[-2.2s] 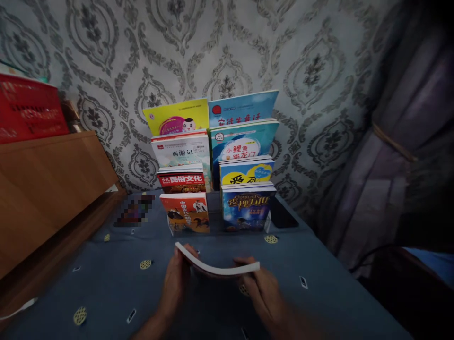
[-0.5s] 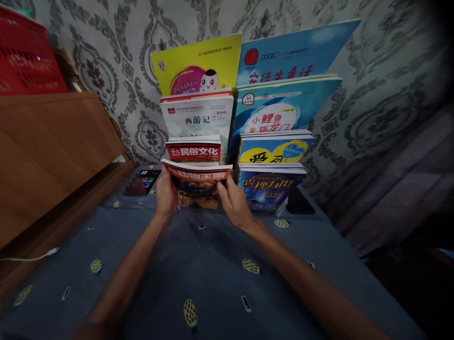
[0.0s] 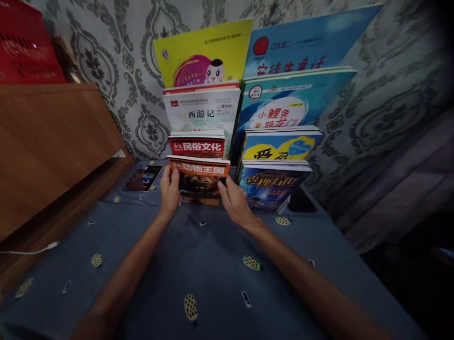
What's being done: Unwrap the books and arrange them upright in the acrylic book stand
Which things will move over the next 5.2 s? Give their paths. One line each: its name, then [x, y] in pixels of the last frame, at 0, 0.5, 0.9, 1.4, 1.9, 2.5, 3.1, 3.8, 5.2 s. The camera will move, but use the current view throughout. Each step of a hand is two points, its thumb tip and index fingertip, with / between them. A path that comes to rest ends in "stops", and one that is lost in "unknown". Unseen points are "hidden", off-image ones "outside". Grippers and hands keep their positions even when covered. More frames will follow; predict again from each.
left hand: [177, 167]/[183, 168] [178, 172]/[174, 165] [178, 171]/[175, 163] [177, 171]/[179, 174] [178, 171]/[180, 174] [177, 171]/[179, 175] [178, 174]/[179, 171] [178, 178]/[179, 169] [153, 194]/[151, 188]
right hand: [218, 182]/[214, 184] [217, 186]/[216, 188] [219, 186]/[218, 182] [222, 185]/[219, 188] [222, 185]/[218, 187] [221, 186]/[217, 187] [221, 187]/[218, 188] [222, 191]/[219, 190] [222, 234]/[216, 230]

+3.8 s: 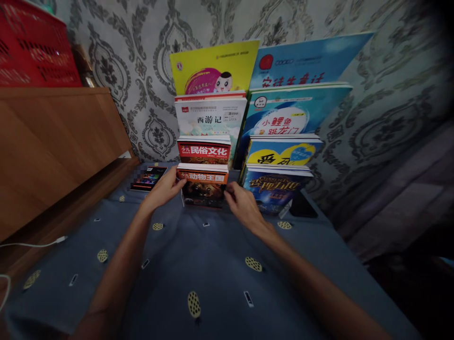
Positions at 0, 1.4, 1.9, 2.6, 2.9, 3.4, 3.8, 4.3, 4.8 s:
black book with red title band and landmark photos: [148, 178] [145, 181] [155, 237] [191, 257] [215, 261] [220, 258] [220, 261] [218, 264] [222, 264]
left hand: [185, 179]/[186, 171] [158, 195]/[156, 189] [170, 227]/[172, 227] [171, 238]/[169, 223] [194, 244]/[198, 234] [201, 247]/[208, 233] [200, 247]/[201, 230] [184, 278]/[191, 268] [214, 301]/[224, 291]
right hand: [226, 193]/[224, 192] [226, 235]/[220, 231] [225, 236]/[218, 235] [227, 239]/[219, 235] [212, 257]/[198, 244] [228, 255]/[225, 234] [233, 255]/[228, 235] stops

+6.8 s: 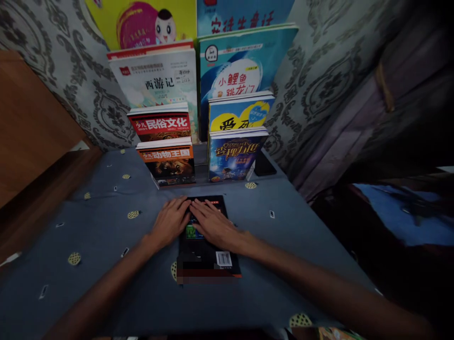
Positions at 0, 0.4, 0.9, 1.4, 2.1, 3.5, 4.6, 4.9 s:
left hand: [188, 211]/[192, 202] [189, 211]/[192, 202] [194, 211]/[199, 201] [184, 213]/[191, 203] [180, 211]/[190, 203] [182, 212]/[190, 202] [189, 213]/[197, 204] [204, 211]/[214, 203]
right hand: [192, 225]/[186, 208] [217, 213]/[211, 199] [216, 214]/[210, 199] [199, 224]/[193, 212] [195, 311]/[180, 283] [221, 206]/[214, 200] [225, 206]/[213, 197] [228, 205]/[214, 194]

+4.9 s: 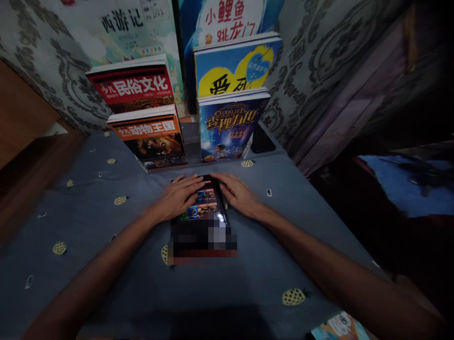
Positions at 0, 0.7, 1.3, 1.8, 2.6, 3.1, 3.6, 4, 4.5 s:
black book with red title band and landmark photos: [201, 213] [201, 214] [199, 213] [198, 214] [199, 214] [200, 216] [199, 254] [196, 254] [211, 212]
left hand: [196, 193]/[206, 184] [197, 191]/[209, 184] [173, 197]/[188, 192] [168, 193]/[181, 192] [169, 193]/[180, 190] [171, 193]/[180, 189] [176, 199]/[184, 197] [168, 189]/[179, 195] [169, 188]/[180, 188]
right hand: [221, 186]/[207, 174] [218, 188]/[207, 181] [217, 187]/[206, 181] [197, 199]/[191, 191] [192, 265]/[169, 258] [185, 276]/[180, 238] [208, 330]/[179, 287] [215, 302]/[180, 283] [247, 199]/[223, 197]

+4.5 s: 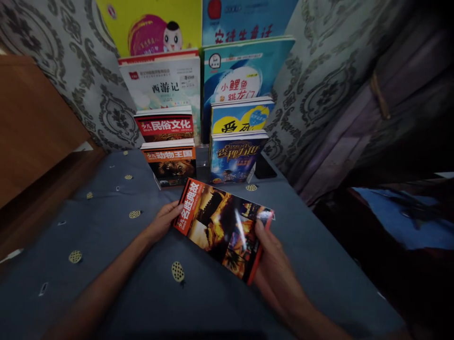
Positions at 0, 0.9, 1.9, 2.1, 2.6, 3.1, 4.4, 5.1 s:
black book with red title band and landmark photos: [222, 230] [211, 229] stops
left hand: [185, 205]/[193, 206] [185, 201]/[191, 199] [185, 208]/[191, 202] [185, 208]/[188, 198] [185, 207]/[190, 201] [192, 203]/[200, 200] [189, 200]/[191, 198] [193, 201]/[202, 197]
right hand: [254, 219]/[233, 216] [239, 257]/[232, 244] [215, 206]/[208, 195] [218, 205]/[210, 195] [225, 198]/[215, 188] [225, 197]/[214, 186] [224, 205]/[218, 195] [226, 204]/[218, 195]

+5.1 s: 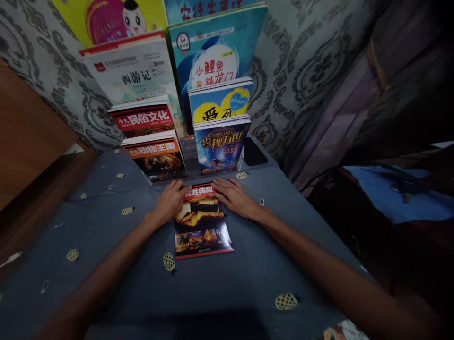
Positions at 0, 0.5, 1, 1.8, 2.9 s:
left hand: [183, 194]/[192, 189] [198, 191]/[210, 187] [205, 208]/[221, 207] [189, 214]/[201, 208] [173, 199]/[178, 194]
right hand: [215, 194]/[208, 186] [217, 192]/[207, 186] [215, 193]/[208, 185] [213, 197]/[209, 185] [191, 241]/[188, 219]

